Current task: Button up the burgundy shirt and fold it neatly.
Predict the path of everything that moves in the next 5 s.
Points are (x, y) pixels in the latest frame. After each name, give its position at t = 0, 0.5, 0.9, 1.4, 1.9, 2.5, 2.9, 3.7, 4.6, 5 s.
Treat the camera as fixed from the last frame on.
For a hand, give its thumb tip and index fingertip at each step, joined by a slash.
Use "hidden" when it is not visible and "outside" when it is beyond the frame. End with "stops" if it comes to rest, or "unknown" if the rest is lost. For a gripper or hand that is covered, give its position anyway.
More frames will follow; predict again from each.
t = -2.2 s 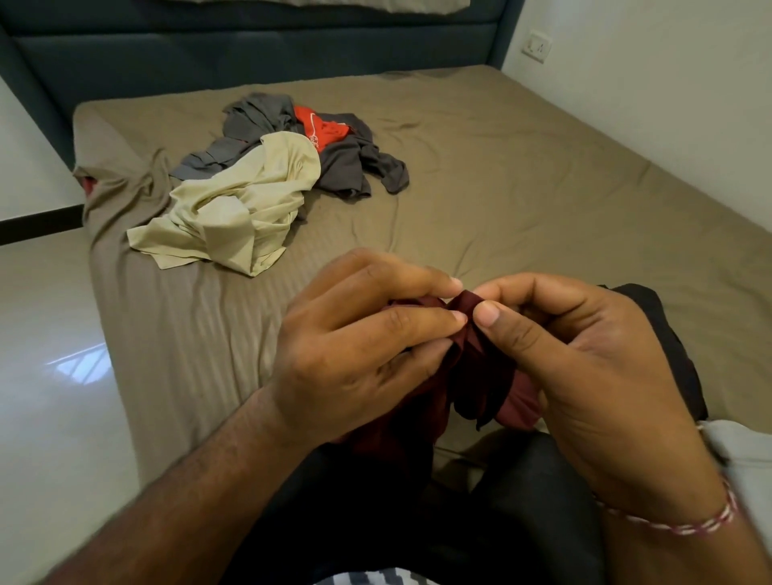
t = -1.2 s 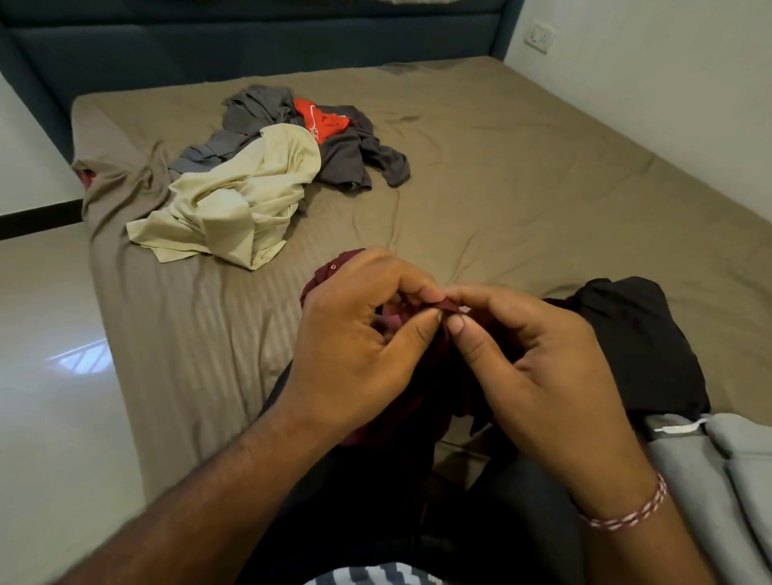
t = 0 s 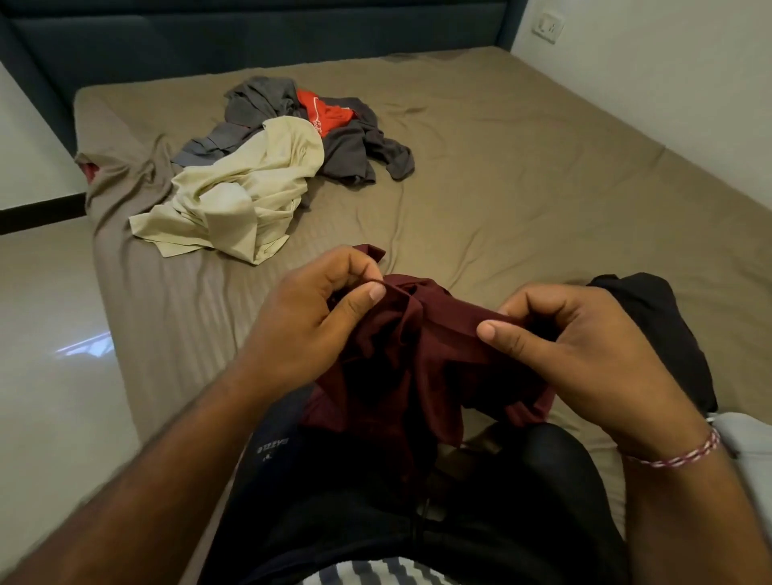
burgundy button-up shirt: (422, 359) (400, 347) (406, 332) (468, 363) (472, 379) (459, 386) (453, 388) (414, 351) (451, 380) (449, 386)
left hand: (381, 288)/(383, 289) (278, 260)/(293, 239) (316, 199)/(311, 165) (474, 292)/(464, 286) (474, 307)/(464, 310) (475, 314)/(471, 296) (461, 322)/(456, 309) (308, 228)/(304, 209) (451, 309)/(451, 301) (454, 314)/(451, 304)
right hand: (485, 326)/(486, 335) (502, 310)/(495, 317) (529, 285)/(511, 289) (528, 295)/(499, 283) (519, 303)/(503, 294) (492, 308)/(492, 297) (476, 319)/(466, 314) (515, 319)/(511, 323) (492, 306)/(478, 298) (476, 307)/(476, 300)

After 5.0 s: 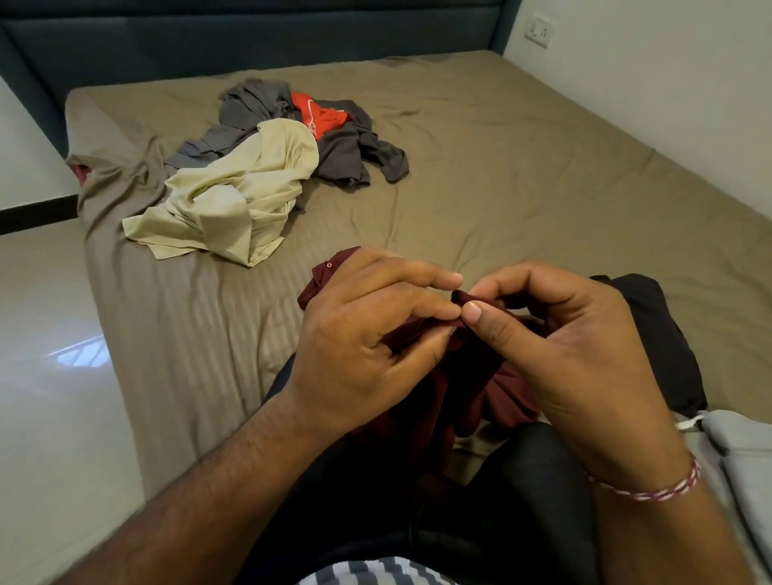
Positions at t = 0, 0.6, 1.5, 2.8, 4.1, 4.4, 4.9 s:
burgundy button-up shirt: (444, 386) (445, 389) (419, 383) (408, 388) (387, 404) (392, 395) (414, 311)
left hand: (448, 315)/(445, 305) (447, 320)/(439, 317) (443, 329)/(432, 303) (408, 338)/(404, 329) (345, 465)/(322, 448) (388, 314)/(382, 278) (380, 174)/(388, 154)
right hand: (470, 308)/(470, 301) (460, 312)/(458, 301) (442, 323)/(435, 310) (436, 329)/(448, 342) (421, 369)/(423, 373) (438, 313)/(432, 309) (463, 260)/(453, 243)

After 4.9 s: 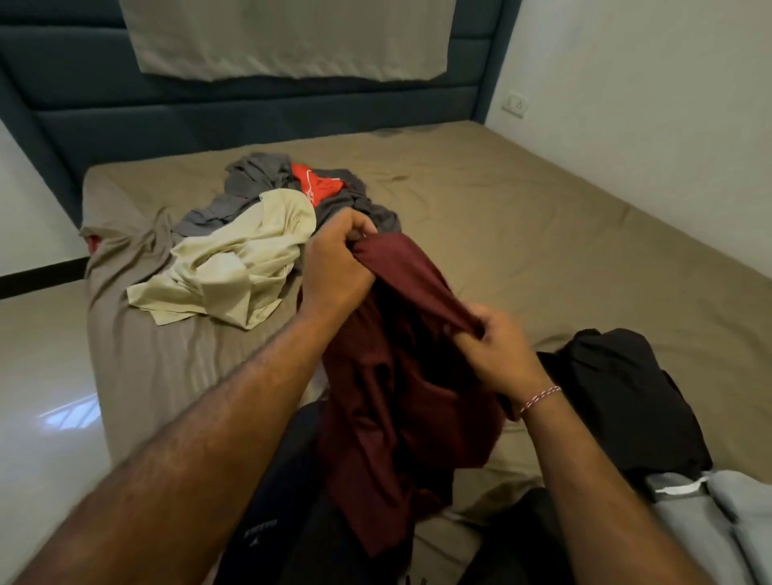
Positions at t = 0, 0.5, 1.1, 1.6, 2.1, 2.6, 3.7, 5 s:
burgundy button-up shirt: (404, 380) (391, 371) (378, 392) (389, 412) (392, 436) (401, 453) (396, 441) (389, 346)
left hand: (369, 253)/(375, 237) (303, 335)/(298, 333) (323, 340)/(325, 340) (330, 438)/(318, 417) (408, 404)/(403, 365) (386, 424)/(414, 399) (409, 323)/(398, 301) (359, 158)/(353, 176)
right hand: (450, 328)/(439, 312) (510, 332)/(499, 319) (386, 404)/(408, 347) (434, 428)/(418, 435) (413, 491)/(399, 475) (426, 363)/(441, 366) (450, 376)/(461, 330) (459, 255)/(438, 248)

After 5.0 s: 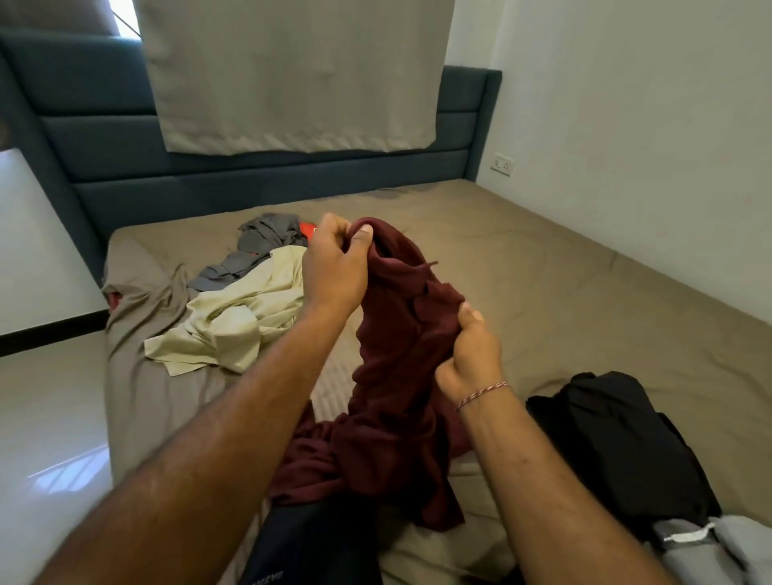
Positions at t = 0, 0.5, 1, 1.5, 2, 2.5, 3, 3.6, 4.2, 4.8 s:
burgundy button-up shirt: (392, 392) (406, 343) (394, 422) (388, 426) (390, 430) (390, 433) (396, 446) (386, 450) (384, 452) (383, 412)
left hand: (364, 229)/(359, 243) (392, 154)/(375, 172) (368, 484)/(362, 450) (370, 421)/(364, 396) (389, 374)/(405, 372) (368, 396)/(381, 403) (380, 465)/(384, 426) (381, 437)/(389, 390) (357, 390)/(388, 385) (333, 341)/(320, 324)
right hand: (453, 307)/(435, 301) (455, 308)/(442, 283) (411, 511)/(420, 445) (454, 425)/(436, 416) (428, 407)/(438, 380) (428, 390)/(403, 388) (423, 413)/(395, 410) (422, 410)/(388, 412) (423, 400)/(438, 370) (475, 356)/(456, 349)

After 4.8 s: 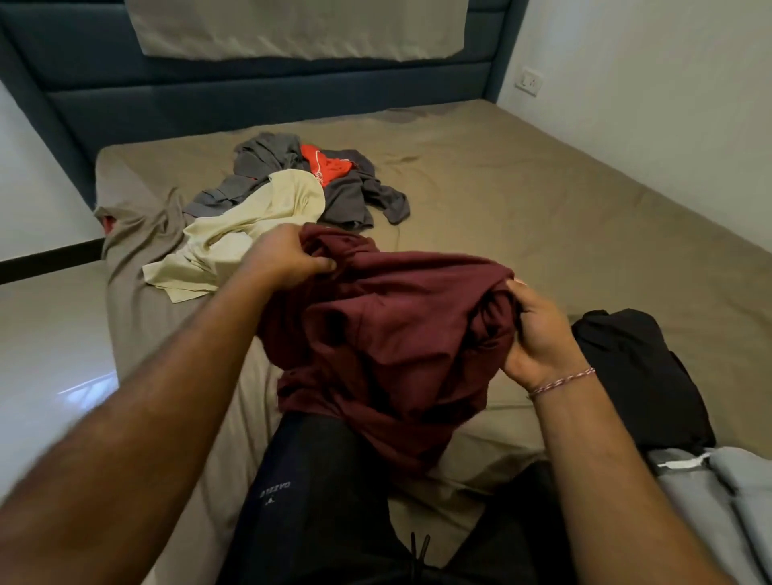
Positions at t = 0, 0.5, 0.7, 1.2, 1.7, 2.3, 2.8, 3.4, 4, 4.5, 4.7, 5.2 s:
burgundy button-up shirt: (388, 340) (401, 367) (389, 372) (387, 378) (381, 355) (359, 334) (340, 318) (396, 326) (356, 346) (333, 383) (338, 384) (321, 375)
left hand: (336, 267)/(323, 249) (371, 293)/(387, 295) (381, 266)/(401, 282) (403, 283)/(385, 242) (322, 260)/(363, 247) (291, 203)/(323, 198) (190, 149)/(218, 160) (308, 237)/(308, 254) (281, 326)/(304, 319) (277, 344)/(232, 288) (283, 311)/(297, 303) (231, 345)/(239, 353)
right hand: (490, 285)/(470, 278) (461, 313)/(452, 308) (421, 324)/(447, 277) (421, 286)/(418, 296) (454, 285)/(460, 273) (410, 317)/(424, 261) (395, 216)/(405, 240) (411, 271)/(413, 270) (350, 392)/(361, 388) (324, 316)/(333, 335) (299, 339)/(312, 320) (332, 324)/(327, 275)

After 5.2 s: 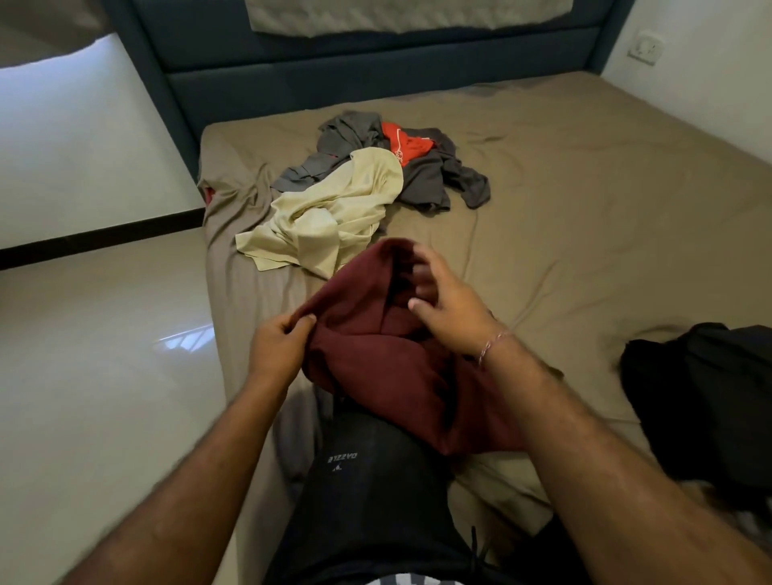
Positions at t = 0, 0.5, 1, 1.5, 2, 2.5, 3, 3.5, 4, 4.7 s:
burgundy button-up shirt: (392, 356) (416, 353) (420, 357) (469, 240) (463, 66) (479, 139) outside (492, 30) (433, 290) (468, 192)
left hand: (310, 317)/(317, 325) (393, 382)/(400, 364) (363, 376)/(365, 376) (431, 33)/(416, 37) outside outside/(359, 8) outside outside (368, 314)/(353, 321) (410, 45)/(429, 47)
right hand: (408, 306)/(407, 257) (472, 412)/(466, 398) (493, 414)/(496, 408) (632, 141)/(644, 168) outside (735, 106)/(699, 127) outside outside (536, 317)/(519, 313) (584, 166)/(566, 159)

